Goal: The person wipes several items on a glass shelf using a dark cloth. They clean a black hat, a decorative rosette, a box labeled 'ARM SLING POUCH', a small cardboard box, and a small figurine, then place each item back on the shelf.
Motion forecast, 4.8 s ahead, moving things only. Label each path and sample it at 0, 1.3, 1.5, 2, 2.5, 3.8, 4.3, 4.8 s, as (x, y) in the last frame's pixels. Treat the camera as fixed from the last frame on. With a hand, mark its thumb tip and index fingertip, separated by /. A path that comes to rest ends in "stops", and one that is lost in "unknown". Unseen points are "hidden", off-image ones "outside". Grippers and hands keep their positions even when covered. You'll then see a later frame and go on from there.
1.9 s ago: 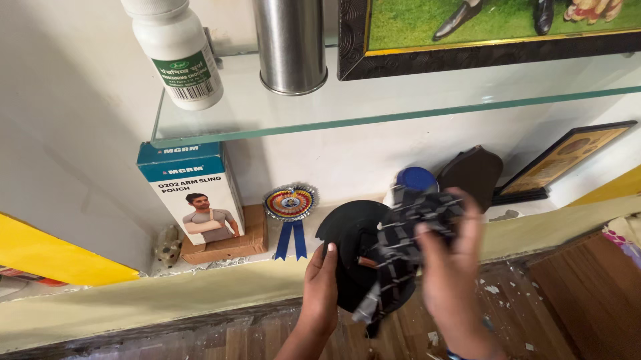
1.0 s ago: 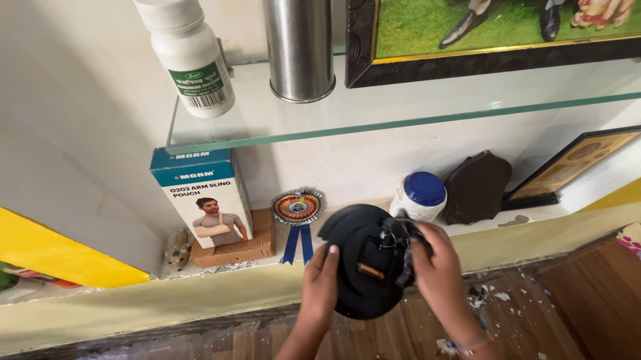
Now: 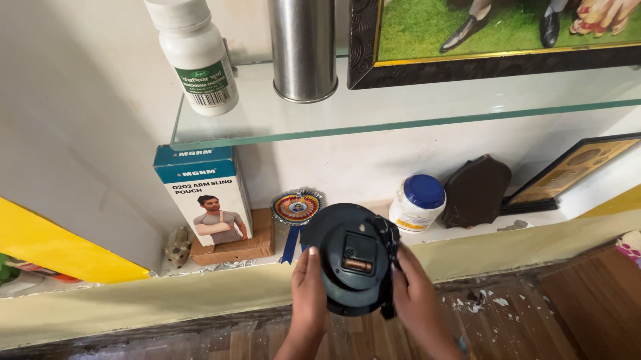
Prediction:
round clock with black back: (347, 259) (357, 272) (358, 276) (328, 295) (287, 302) (287, 288) (286, 289) (286, 278)
dark checked cloth: (389, 255) (350, 263) (357, 270) (372, 292) (356, 219) (351, 257) (331, 249) (345, 216)
left hand: (311, 251)/(314, 246) (337, 270)/(349, 263) (331, 276)/(343, 268) (299, 289)/(300, 284) (256, 295)/(261, 291) (256, 278)/(261, 277) (256, 278)/(262, 277) (256, 269)/(268, 266)
right hand: (396, 270)/(396, 243) (365, 276)/(355, 250) (364, 308)/(348, 281) (391, 298)/(380, 284) (348, 244)/(359, 216) (371, 261)/(363, 257) (346, 268)/(334, 247) (353, 234)/(348, 215)

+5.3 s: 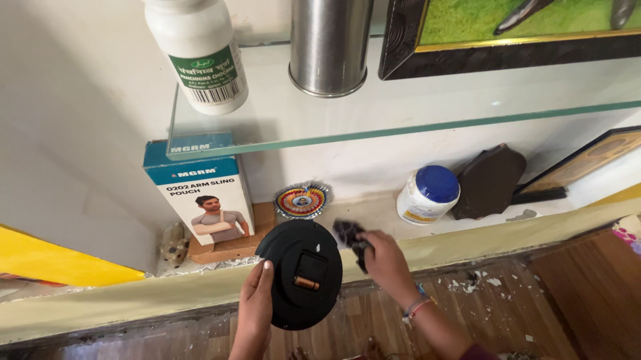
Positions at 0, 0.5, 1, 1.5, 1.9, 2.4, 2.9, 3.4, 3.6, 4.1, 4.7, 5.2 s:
round clock with black back: (299, 274) (304, 276) (304, 276) (313, 271) (353, 263) (381, 227) (372, 207) (364, 204) (364, 204) (354, 198) (361, 199) (364, 197)
dark checked cloth: (351, 238) (343, 222) (363, 205) (370, 278) (386, 304) (421, 238) (411, 222) (403, 216) (401, 216) (389, 204) (397, 200) (407, 211)
colorful rosette with blue ribbons: (301, 201) (301, 201) (301, 201) (301, 201) (301, 201) (301, 201) (308, 199) (304, 205) (304, 205) (300, 257) (313, 262) (325, 262)
left hand: (267, 264)/(278, 258) (269, 266)/(278, 261) (270, 266)/(279, 260) (284, 259)/(292, 251) (329, 250)/(328, 244) (361, 230)/(359, 231) (305, 198)/(301, 180) (296, 200)/(293, 197) (295, 209)/(287, 203) (285, 254)/(273, 242) (298, 254)/(289, 247) (306, 244)/(301, 237)
right hand: (370, 249)/(360, 237) (356, 246)/(347, 226) (371, 224)/(368, 204) (389, 281)/(378, 275) (377, 315)/(388, 281) (424, 235)/(424, 211) (412, 217)/(415, 196) (406, 212)/(411, 192) (405, 213)/(409, 193) (393, 195)/(397, 180) (396, 203)/(404, 176) (399, 208)/(407, 186)

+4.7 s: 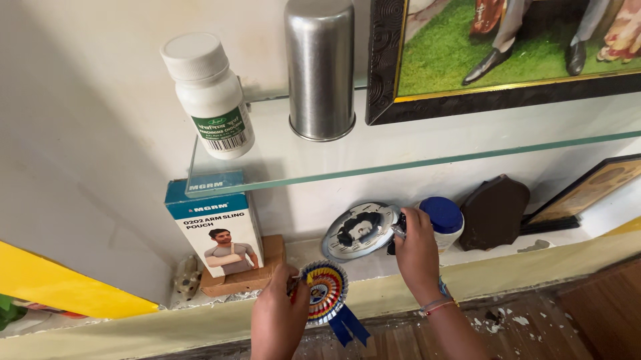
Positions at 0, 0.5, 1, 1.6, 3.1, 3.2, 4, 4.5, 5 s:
dark checked cloth: (398, 232) (407, 243) (394, 302) (402, 256) (343, 282) (341, 287) (330, 278) (318, 276) (358, 256)
colorful rosette with blue ribbons: (319, 292) (330, 293) (343, 286) (346, 293) (344, 291) (346, 290) (350, 299) (349, 310) (347, 291)
left hand: (303, 283)/(295, 276) (311, 273)/(306, 267) (291, 264)/(313, 251) (320, 290)/(339, 278) (320, 292)/(333, 276) (321, 291)/(334, 277) (332, 296)/(341, 276) (332, 297)/(343, 283) (328, 292)/(336, 271)
right hand: (397, 235)/(404, 209) (399, 240)/(406, 218) (376, 279)/(372, 271) (408, 269)/(408, 247) (360, 318)/(348, 296) (360, 318)/(348, 304) (347, 309)/(338, 292) (331, 285)/(326, 266) (356, 252)/(356, 240)

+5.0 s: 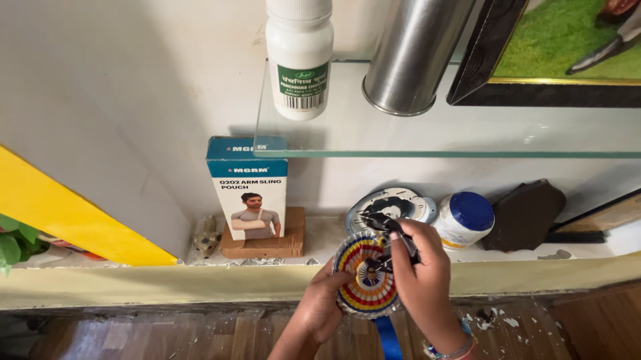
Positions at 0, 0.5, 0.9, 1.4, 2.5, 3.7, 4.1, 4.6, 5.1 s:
dark checked cloth: (394, 243) (345, 244) (348, 233) (361, 243) (398, 273) (402, 271) (352, 292) (403, 324) (363, 325)
colorful rosette with blue ribbons: (369, 275) (378, 262) (366, 273) (360, 280) (375, 272) (376, 280) (374, 273) (338, 287) (331, 291)
left hand: (352, 273)/(361, 252) (358, 265)/(368, 258) (357, 262)/(366, 250) (344, 274)/(354, 257) (351, 268)/(365, 255) (346, 265)/(372, 261) (339, 267)/(361, 274) (313, 270)/(325, 259) (313, 289)/(318, 281)
right hand: (393, 238)/(394, 225) (351, 258)/(345, 243) (353, 250)/(351, 236) (367, 253)/(370, 232) (420, 294)/(412, 275) (410, 286)/(408, 271) (357, 324)/(353, 304) (396, 292)/(405, 298) (357, 294)/(353, 296)

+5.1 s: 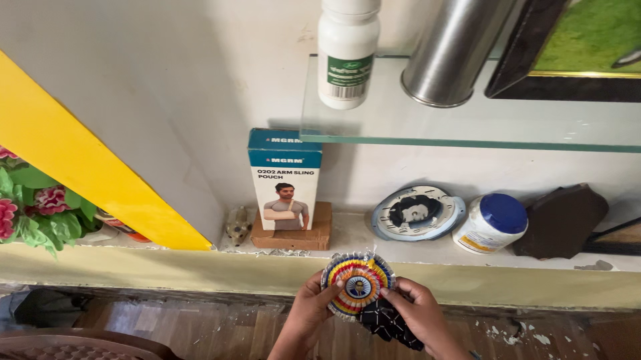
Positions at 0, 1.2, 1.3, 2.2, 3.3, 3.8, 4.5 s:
dark checked cloth: (389, 322) (356, 233) (354, 231) (354, 250) (349, 228) (367, 288) (450, 274)
colorful rosette with blue ribbons: (358, 286) (316, 284) (317, 282) (323, 283) (317, 275) (337, 266) (428, 231)
left hand: (340, 282)/(345, 275) (307, 275)/(313, 275) (308, 274)/(313, 274) (314, 275)/(319, 275) (304, 266)/(311, 266) (321, 262)/(322, 256) (408, 235)/(405, 227)
right hand: (383, 291)/(378, 293) (344, 257)/(353, 237) (342, 251)/(351, 231) (358, 287)/(352, 266) (334, 250)/(342, 221) (372, 287)/(370, 281) (448, 246)/(444, 248)

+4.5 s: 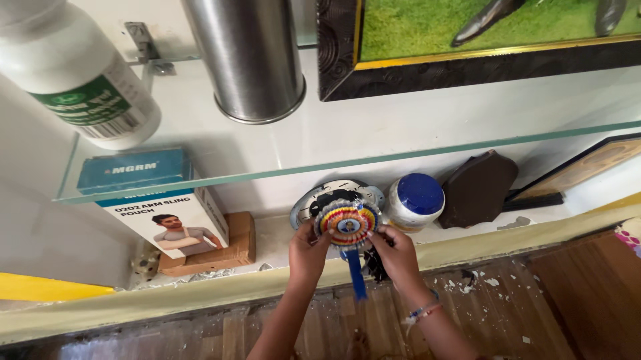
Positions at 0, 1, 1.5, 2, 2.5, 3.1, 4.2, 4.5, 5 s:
dark checked cloth: (376, 263) (374, 262) (380, 271) (329, 279) (237, 254) (257, 269) (288, 331) (365, 279) (358, 264)
colorful rosette with blue ribbons: (348, 224) (341, 227) (341, 230) (341, 230) (341, 230) (341, 230) (341, 230) (341, 230) (335, 230)
arm sling pouch box: (162, 207) (162, 207) (162, 207) (162, 207) (164, 212) (138, 264) (244, 319) (268, 305) (284, 269)
left hand: (330, 231)/(327, 222) (321, 247)/(312, 236) (318, 249)/(308, 241) (207, 264)/(206, 274) (165, 234)/(149, 207) (136, 271)/(132, 264) (229, 313)/(231, 302) (258, 305)/(256, 292) (280, 280)/(271, 260)
right hand: (370, 235)/(368, 236) (362, 235)/(370, 234) (371, 244)/(379, 241) (323, 245)/(324, 252) (239, 227)/(240, 222) (265, 255)/(267, 246) (303, 316)/(296, 307) (361, 250)/(370, 258) (356, 233)/(358, 233)

